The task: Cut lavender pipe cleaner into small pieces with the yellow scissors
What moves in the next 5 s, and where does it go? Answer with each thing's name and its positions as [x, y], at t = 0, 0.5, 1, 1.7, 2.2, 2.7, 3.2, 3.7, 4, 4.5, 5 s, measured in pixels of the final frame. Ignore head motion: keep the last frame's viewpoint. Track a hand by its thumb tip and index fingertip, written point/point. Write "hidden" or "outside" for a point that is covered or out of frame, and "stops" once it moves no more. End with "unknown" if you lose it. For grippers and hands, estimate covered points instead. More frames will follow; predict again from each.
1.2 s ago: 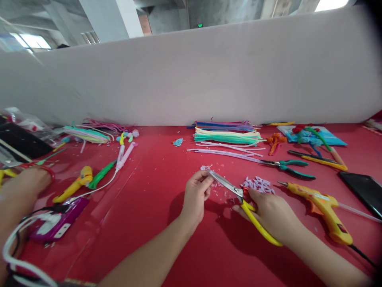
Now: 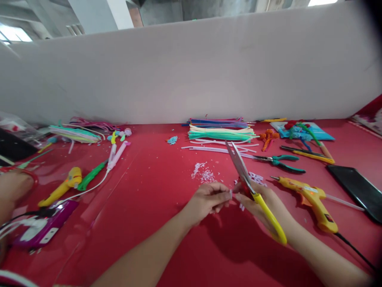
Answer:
yellow-handled scissors: [252, 190] [246, 194] [238, 193] [235, 196] [235, 196] [240, 188] [254, 189] [246, 195] [237, 192] [235, 196] [235, 198]
short lavender pipe cleaner piece: [230, 194] [233, 199] [206, 172] [204, 172] [204, 171] [208, 172] [233, 199] [230, 196] [210, 176] [204, 172] [202, 170]
left hand: [232, 194]/[232, 202] [233, 203]/[234, 205] [209, 176]/[207, 178] [207, 175]/[206, 175] [206, 175]/[206, 176] [209, 176]/[209, 177] [232, 202]/[233, 206] [233, 201]/[232, 203] [212, 178]/[209, 178] [207, 173]/[207, 176] [205, 174]/[206, 177]
right hand: [239, 196]/[237, 194] [240, 200]/[242, 202] [235, 200]/[246, 199] [234, 202]/[245, 203] [233, 201]/[246, 205] [239, 195]/[249, 195] [241, 197]/[240, 201] [239, 198]/[242, 201] [236, 199]/[248, 200] [233, 200]/[244, 202] [233, 202]/[244, 204]

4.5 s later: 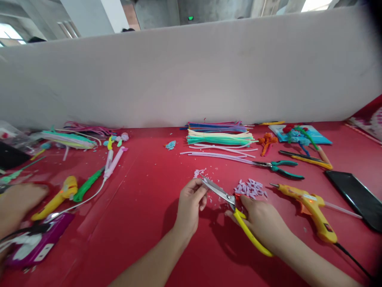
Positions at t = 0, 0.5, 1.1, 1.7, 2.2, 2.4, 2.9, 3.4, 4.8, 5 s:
yellow-handled scissors: [235, 206] [235, 208] [239, 204] [254, 199] [244, 203] [239, 205] [235, 208] [237, 207] [242, 195] [242, 195]
short lavender pipe cleaner piece: [204, 184] [202, 182] [206, 182] [236, 209] [220, 191] [209, 185] [205, 186] [206, 186] [208, 184] [211, 185]
left hand: [207, 186]/[207, 188] [206, 186]/[206, 189] [207, 187]/[208, 190] [235, 211]/[235, 218] [221, 197]/[220, 196] [212, 189]/[211, 188] [209, 190]/[208, 192] [208, 189]/[208, 191] [209, 189]/[210, 191] [211, 189]/[212, 192]
right hand: [233, 212]/[244, 213] [233, 212]/[244, 214] [238, 209]/[250, 213] [240, 210]/[242, 211] [239, 210]/[248, 208] [237, 212]/[248, 210] [233, 214]/[244, 214] [236, 215]/[247, 214] [242, 203]/[252, 202] [244, 201]/[250, 201]

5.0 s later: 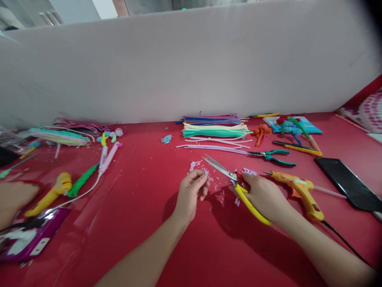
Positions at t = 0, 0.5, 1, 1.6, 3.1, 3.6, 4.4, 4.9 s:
yellow-handled scissors: [236, 183] [260, 164] [269, 158] [264, 160] [257, 161] [253, 166] [209, 158] [230, 133]
lavender fluff trimmings: [196, 166] [196, 166] [198, 165] hidden hidden [153, 152] [149, 153] [149, 153]
left hand: [206, 177]/[207, 179] [211, 178]/[210, 182] [232, 179]/[228, 168] [207, 154]/[199, 139] [171, 154]/[161, 139] [161, 155]/[155, 145] [181, 163]/[184, 156] unknown
right hand: [239, 187]/[244, 187] [258, 170]/[264, 173] [264, 165]/[268, 169] [263, 166]/[265, 169] [258, 168]/[260, 169] [257, 172]/[256, 169] [217, 162]/[215, 159] [190, 157]/[186, 132]

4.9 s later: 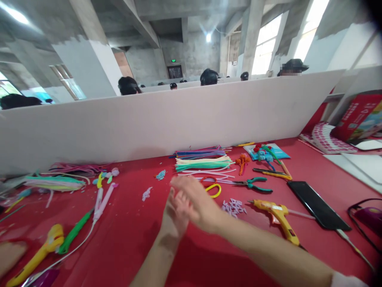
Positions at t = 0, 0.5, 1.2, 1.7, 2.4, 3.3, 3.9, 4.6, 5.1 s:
yellow-handled scissors: [206, 188] [206, 188] [201, 192] stops
long lavender pipe cleaner: [207, 172] [207, 172] [207, 172] [205, 172] [200, 173] [207, 166] [209, 168] [229, 162] [218, 140]
right hand: [181, 204]/[177, 182] [159, 228]/[154, 198] [222, 181]/[224, 178] [219, 176]/[220, 176] [207, 176]/[207, 171] [235, 158]/[230, 158] [234, 162]/[228, 161] [210, 181]/[205, 182] [255, 191]/[250, 190]

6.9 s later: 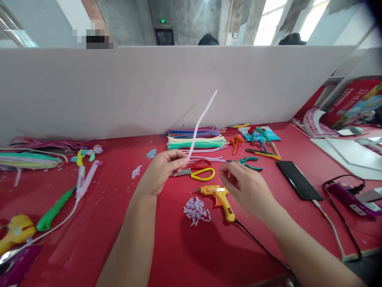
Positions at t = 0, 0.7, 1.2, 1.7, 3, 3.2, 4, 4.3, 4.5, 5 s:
long lavender pipe cleaner: [198, 124] [252, 144] [253, 153] [204, 153] [287, 186] [286, 185] [267, 162] [267, 175] [276, 182] [272, 160]
left hand: [187, 161]/[188, 161] [210, 170]/[208, 168] [210, 164]/[208, 161] [204, 158]/[202, 155] [210, 166]/[214, 170] [209, 166]/[212, 169] [212, 162]/[211, 167] [208, 159]/[208, 163] [208, 163]/[210, 165] [208, 167]/[209, 171]
right hand: [225, 178]/[221, 175] [217, 162]/[211, 162] [217, 158]/[210, 157] [214, 160]/[209, 161] [217, 170]/[217, 173] [217, 168]/[218, 171] [220, 162]/[216, 166] [216, 161]/[214, 165] [219, 165]/[219, 169] [221, 162]/[217, 165]

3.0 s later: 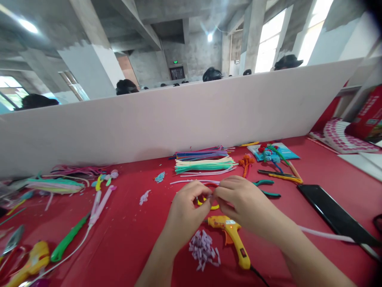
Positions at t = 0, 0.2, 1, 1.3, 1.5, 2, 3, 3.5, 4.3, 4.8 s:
long lavender pipe cleaner: [304, 230] [303, 228] [274, 197] [276, 214] [287, 225] [281, 193] [260, 182] [220, 229] [246, 228] [248, 234]
left hand: [212, 198]/[216, 202] [211, 198]/[215, 201] [212, 194]/[212, 200] [208, 190]/[209, 195] [209, 195]/[212, 197] [210, 199]/[211, 203] [209, 191]/[210, 193] [206, 187]/[205, 187] [210, 190]/[215, 190] [214, 196]/[215, 188]
right hand: [220, 201]/[221, 206] [220, 199]/[221, 203] [222, 195]/[217, 198] [217, 193]/[216, 197] [221, 197]/[221, 202] [222, 194]/[219, 197] [219, 189]/[217, 188] [213, 186]/[214, 188] [220, 190]/[224, 195] [217, 193]/[223, 199]

